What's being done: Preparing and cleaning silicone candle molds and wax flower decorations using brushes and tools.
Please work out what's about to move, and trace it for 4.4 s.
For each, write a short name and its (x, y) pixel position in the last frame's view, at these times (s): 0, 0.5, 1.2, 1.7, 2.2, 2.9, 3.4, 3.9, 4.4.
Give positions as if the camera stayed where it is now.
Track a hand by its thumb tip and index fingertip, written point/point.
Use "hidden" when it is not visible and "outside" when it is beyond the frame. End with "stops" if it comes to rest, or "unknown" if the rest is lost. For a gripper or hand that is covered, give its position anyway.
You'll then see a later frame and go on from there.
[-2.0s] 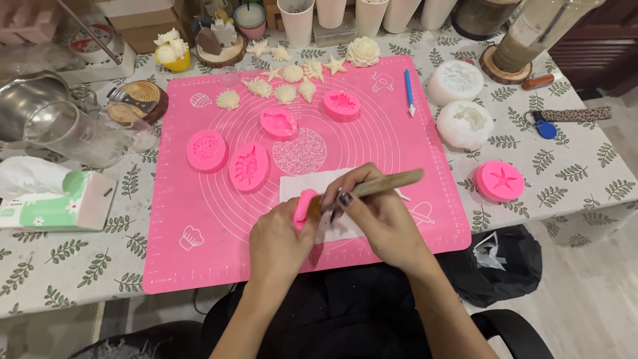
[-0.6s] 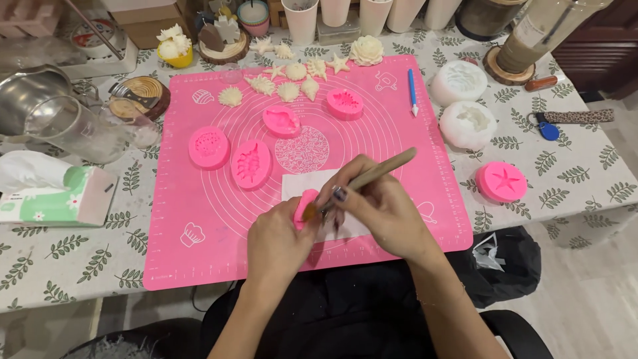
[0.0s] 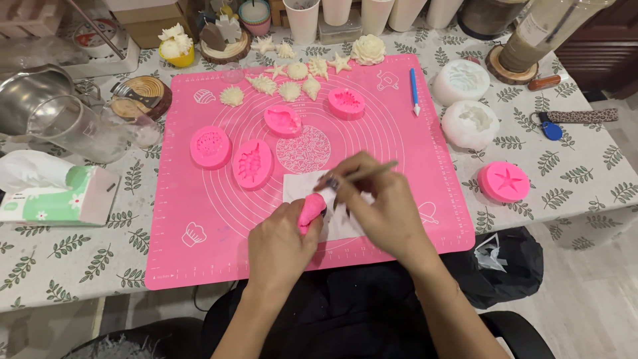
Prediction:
round pink silicone mold: (311, 211) (310, 208) (317, 213) (320, 213) (314, 216) (315, 219) (323, 200) (290, 214) (295, 209)
wooden-handled flat brush: (353, 178) (351, 186) (359, 181) (342, 187) (379, 181) (363, 191) (380, 189) (436, 171) (442, 183)
left hand: (316, 218)/(307, 214) (318, 213)/(308, 207) (321, 220)/(311, 210) (322, 221)/(312, 208) (319, 222)/(310, 201) (330, 235)/(318, 194) (316, 212)/(310, 180) (250, 192)/(312, 196) (253, 184)/(311, 178)
right hand: (338, 184)/(333, 181) (340, 203)/(335, 195) (350, 193)/(348, 184) (338, 197)/(341, 192) (361, 187)/(356, 184) (333, 211)/(328, 205) (344, 199)/(345, 192) (425, 175)/(446, 163) (411, 200)/(415, 193)

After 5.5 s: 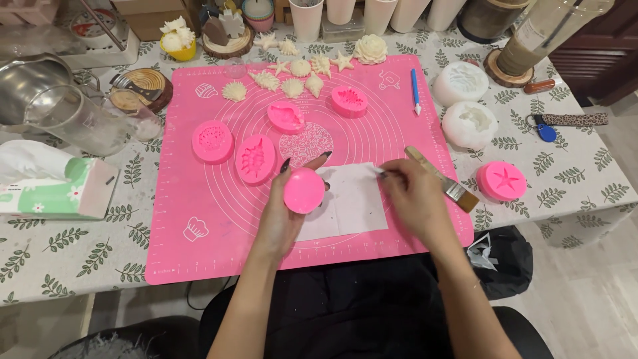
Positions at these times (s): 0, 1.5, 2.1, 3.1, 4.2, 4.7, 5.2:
small white pointed scraper blade: (378, 171) (322, 182) (322, 200) stops
left hand: (284, 168)/(316, 158) (287, 167)/(323, 164) (284, 168)/(320, 166) (276, 173)/(305, 163) (301, 173)/(314, 160) (305, 179)/(310, 159) (309, 194)/(298, 165)
right hand: (389, 175)/(386, 169) (335, 188)/(333, 180) (332, 201)/(328, 194) (325, 203)/(320, 208) (324, 206)/(318, 216) (324, 207)/(319, 223) (322, 210)/(320, 226)

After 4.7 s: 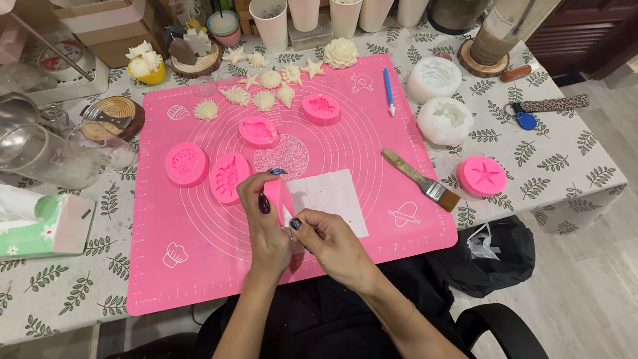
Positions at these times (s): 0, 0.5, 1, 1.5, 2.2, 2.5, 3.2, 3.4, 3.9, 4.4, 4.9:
round pink silicone mold: (278, 200) (271, 207) (269, 219) (243, 214) (267, 214) (269, 217) (267, 215) (220, 213) (212, 232) stops
small white pointed scraper blade: (288, 216) (283, 220) (284, 229) (305, 215) (329, 200) (337, 191) (344, 192) (341, 193) (302, 219) (300, 213) (301, 212)
left hand: (269, 200)/(274, 178) (272, 216)/(262, 186) (280, 230)/(264, 199) (239, 213)/(221, 186) (235, 202)/(269, 180) (239, 203)/(273, 183) (236, 205)/(266, 183) (232, 212)/(213, 186) (258, 223)/(247, 209) (279, 209)/(281, 198) (298, 213)/(299, 211)
right hand: (294, 225)/(292, 241) (291, 229)/(292, 244) (290, 232)/(296, 252) (311, 208)/(310, 224) (339, 211)/(345, 203) (350, 202)/(350, 193) (353, 200)/(355, 197) (351, 203)/(353, 202) (312, 228)/(311, 230) (311, 220)/(307, 225) (312, 222)/(310, 229)

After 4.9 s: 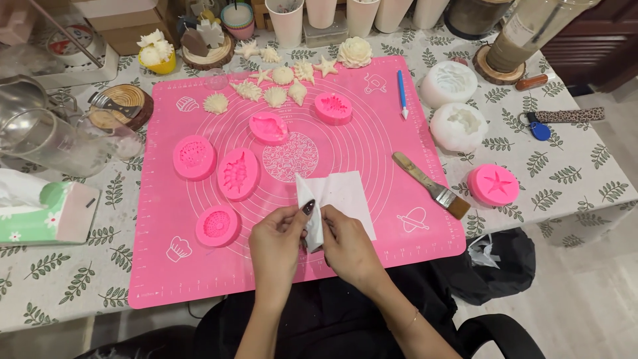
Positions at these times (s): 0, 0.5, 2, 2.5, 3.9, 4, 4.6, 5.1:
round pink silicone mold: (217, 225) (217, 225) (285, 216) (297, 215) (289, 209) (287, 210) (284, 206) (279, 208)
small white pointed scraper blade: (308, 210) (309, 208) hidden (312, 197) (279, 217) (278, 222) (301, 201) (316, 187)
white tissue sheet: (334, 205) (321, 210) (311, 227) stops
left hand: (304, 212)/(305, 209) (264, 208)/(283, 211) (248, 204)/(290, 185) (266, 200)/(306, 179) (271, 187)/(300, 188) (270, 186)/(299, 187) (261, 180)/(288, 187) (257, 190)/(288, 187)
right hand: (319, 221)/(316, 228) (321, 221)/(315, 226) (354, 199)/(348, 181) (328, 204)/(322, 189) (297, 218)/(296, 208) (295, 223)/(294, 214) (315, 225)/(313, 215) (329, 194)/(318, 189)

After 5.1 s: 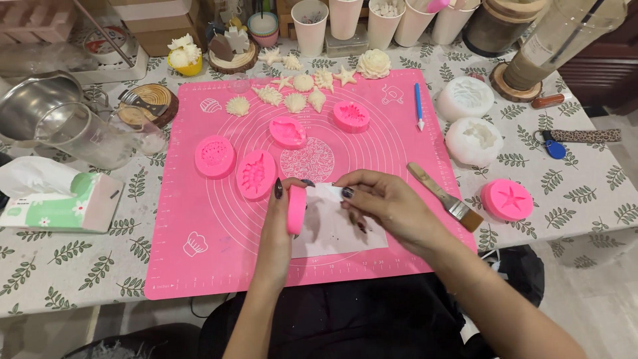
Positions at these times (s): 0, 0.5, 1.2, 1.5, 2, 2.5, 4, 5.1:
round pink silicone mold: (296, 209) (309, 219) (304, 221) (306, 224) (302, 224) (297, 227) (281, 220) (273, 206)
small white pointed scraper blade: (334, 191) (322, 194) (317, 206) (317, 200) (312, 219) (305, 210) (289, 209) (275, 192)
left hand: (277, 191)/(306, 190) (289, 197)/(312, 189) (294, 196)/(307, 183) (297, 197)/(311, 182) (289, 198)/(312, 195) (285, 196)/(305, 205) (264, 196)/(290, 207) (252, 178)/(280, 189)
right hand: (346, 199)/(335, 193) (335, 200)/(329, 192) (335, 209)/(325, 202) (334, 202)/(326, 195) (329, 220)/(319, 211) (321, 213)/(311, 206) (307, 210)/(297, 201) (289, 192)/(278, 185)

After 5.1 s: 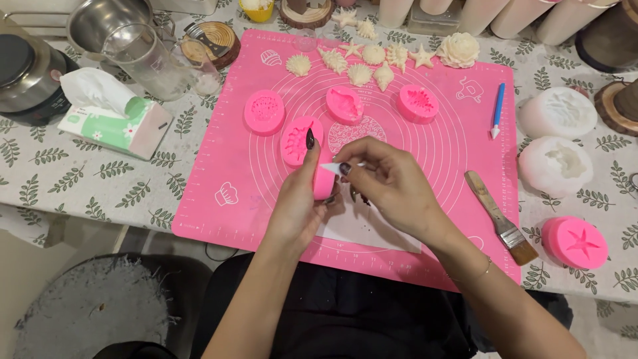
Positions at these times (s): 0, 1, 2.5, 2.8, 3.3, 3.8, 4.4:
round pink silicone mold: (323, 181) (338, 178) (341, 185) (338, 179) stops
small white pointed scraper blade: (332, 168) (342, 168) (357, 174) (349, 184) (350, 184) (353, 184) (358, 182)
left hand: (309, 146)/(335, 165) (321, 150)/(347, 174) (327, 161)/(346, 176) (325, 156)/(345, 168) (327, 160)/(346, 173) (331, 173)/(355, 183) (333, 168)/(343, 173)
right hand: (347, 172)/(337, 161) (361, 176)/(351, 165) (372, 180)/(366, 168) (362, 190)/(355, 177) (367, 189)/(360, 177) (371, 188)/(362, 179) (375, 186)/(367, 176)

